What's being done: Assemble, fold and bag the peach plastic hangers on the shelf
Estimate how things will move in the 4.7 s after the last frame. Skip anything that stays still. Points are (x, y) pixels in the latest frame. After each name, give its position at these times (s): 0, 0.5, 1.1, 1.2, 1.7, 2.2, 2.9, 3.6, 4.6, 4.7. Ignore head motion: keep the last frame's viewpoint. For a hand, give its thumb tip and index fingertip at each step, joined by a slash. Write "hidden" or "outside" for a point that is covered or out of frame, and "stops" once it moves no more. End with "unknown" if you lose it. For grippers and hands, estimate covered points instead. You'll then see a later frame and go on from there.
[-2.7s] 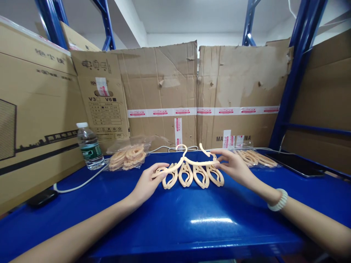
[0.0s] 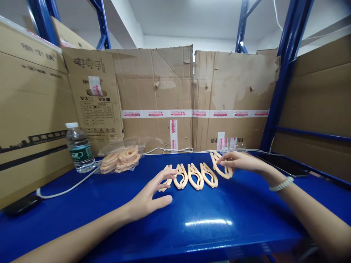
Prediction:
peach folding hanger: (222, 167) (224, 176) (221, 174) (223, 176) (212, 164) (209, 162) (209, 163) stops
peach folding hanger: (209, 175) (209, 175) (209, 175) (208, 176) (199, 164) stops
peach folding hanger: (195, 177) (195, 177) (195, 177) (195, 177) (187, 165) stops
peach folding hanger: (180, 177) (180, 177) (180, 177) (179, 176) (174, 164) stops
peach folding hanger: (167, 178) (167, 178) (165, 172) (164, 174) (161, 166) stops
left hand: (173, 196)/(178, 173) (172, 197)/(179, 181) (176, 198)/(180, 182) (180, 200)/(183, 179) (184, 182)/(183, 171) (172, 181)/(176, 172) (169, 180)/(173, 177) (166, 177)/(171, 174) (147, 159)/(148, 153) (146, 158)/(147, 153)
right hand: (219, 165)/(218, 166) (226, 182)/(221, 173) (212, 188)/(207, 169) (208, 196)/(201, 175) (192, 181)/(189, 166) (203, 167)/(200, 159) (210, 170)/(204, 165) (212, 171)/(204, 165) (213, 167)/(208, 165) (213, 165)/(208, 163)

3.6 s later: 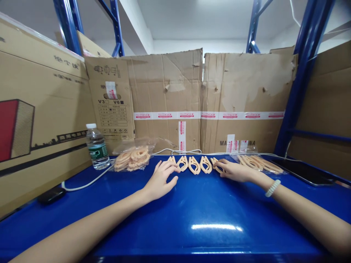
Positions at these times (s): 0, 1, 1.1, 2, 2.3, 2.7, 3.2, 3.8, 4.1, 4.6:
clear plastic bag: (146, 144) (146, 144) (146, 144) (154, 145) (179, 161) (198, 186) (194, 185) (194, 191) (195, 191) (202, 188)
left hand: (176, 177)/(180, 175) (157, 159)/(158, 153) (156, 158)/(157, 153) (156, 153)/(164, 147) (176, 183)/(184, 184) (179, 199)/(177, 191) (184, 184)/(187, 179) (188, 187)/(192, 184) (188, 189)/(193, 190) (187, 189)/(194, 192)
right hand: (221, 174)/(213, 168) (222, 170)/(217, 167) (223, 168)/(217, 166) (220, 163)/(219, 163) (216, 159)/(214, 157) (208, 170)/(204, 166) (201, 180)/(197, 181) (202, 186)/(195, 188) (202, 188)/(197, 190) (220, 160)/(210, 157)

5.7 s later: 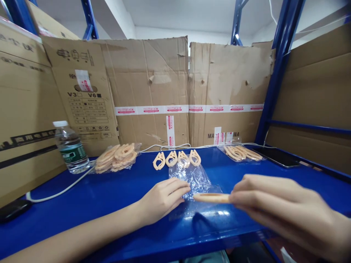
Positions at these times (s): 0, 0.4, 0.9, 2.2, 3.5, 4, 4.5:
peach folding hanger: (222, 172) (200, 181) (194, 171) (197, 182) stops
peach folding hanger: (195, 158) (195, 158) (195, 158) (210, 216) (177, 181) stops
peach folding hanger: (183, 159) (183, 159) (183, 159) (183, 159) (184, 160) (201, 157) (212, 213)
clear plastic bag: (191, 185) (188, 186) (184, 187) (192, 195) (195, 197) (195, 197) (194, 194)
left hand: (184, 199)/(192, 193) (185, 198)/(193, 191) (185, 199)/(193, 194) (183, 199)/(192, 199) (180, 202)/(190, 204) (181, 201)/(190, 202) (180, 198)/(187, 198)

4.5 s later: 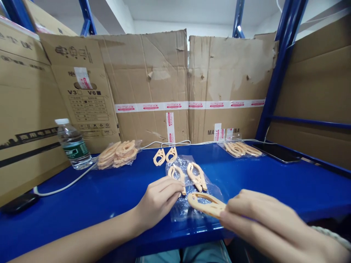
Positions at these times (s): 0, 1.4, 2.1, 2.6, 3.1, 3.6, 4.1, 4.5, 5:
peach folding hanger: (207, 205) (172, 173) (172, 173) (172, 173) (172, 173) (172, 173) (172, 173) (172, 173) hidden
peach folding hanger: (171, 155) (176, 154) (207, 205) (193, 175) stops
peach folding hanger: (159, 157) (159, 157) (159, 157) (159, 157) (159, 157) (158, 158) (194, 153) (199, 197) (177, 175)
clear plastic bag: (192, 188) (192, 191) (187, 187) (184, 187) (191, 188) (191, 189) (191, 186) (188, 184) (184, 181)
left hand: (179, 192)/(186, 192) (178, 192)/(188, 192) (177, 189)/(186, 188) (179, 193)/(189, 193) (180, 195)/(188, 197) (178, 194)/(186, 195) (177, 188)/(180, 192) (176, 182)/(177, 186) (177, 183)/(178, 187)
right hand: (250, 232)/(225, 225) (186, 152)/(181, 153) (253, 227)/(227, 216) (197, 195)/(195, 193) (183, 157)/(181, 159) (167, 155)/(160, 157) (207, 150)/(200, 147) (233, 219)/(213, 216) (186, 199)/(179, 191)

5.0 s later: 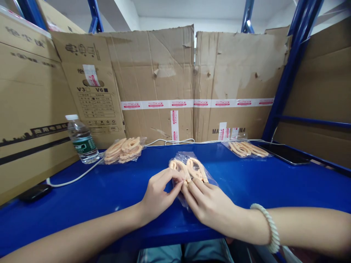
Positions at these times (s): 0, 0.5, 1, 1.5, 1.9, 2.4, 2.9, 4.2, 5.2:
clear plastic bag: (189, 178) (194, 183) (192, 182) (191, 174) (189, 171) (187, 171) (188, 170) (185, 167) (125, 140)
left hand: (181, 180)/(182, 184) (180, 188)/(189, 189) (183, 190)/(191, 191) (183, 183)/(186, 179) (181, 175)/(184, 174) (179, 173)/(174, 163) (177, 173)/(175, 168) (174, 173)/(171, 165) (117, 134)/(118, 135)
right hand: (190, 196)/(183, 187) (222, 195)/(208, 181) (216, 185)/(215, 187) (204, 171)/(212, 175) (200, 173)/(204, 167) (200, 177)/(199, 164) (201, 174)/(201, 169) (197, 171)/(196, 163) unknown

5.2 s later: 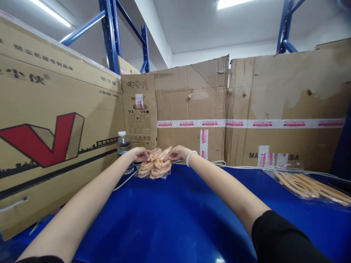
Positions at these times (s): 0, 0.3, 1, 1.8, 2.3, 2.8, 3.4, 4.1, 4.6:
clear bag of peach hanger parts: (307, 186) (307, 186) (307, 186) (306, 183) (295, 186) (279, 198) (266, 202) (231, 213) (232, 216)
left hand: (152, 149)/(153, 150) (152, 148)/(151, 150) (146, 147)/(148, 143) (307, 205)/(294, 186) (303, 208)/(293, 188) (267, 192)/(257, 182) (295, 229)/(278, 194) (221, 213)/(219, 186) (223, 228)/(223, 194)

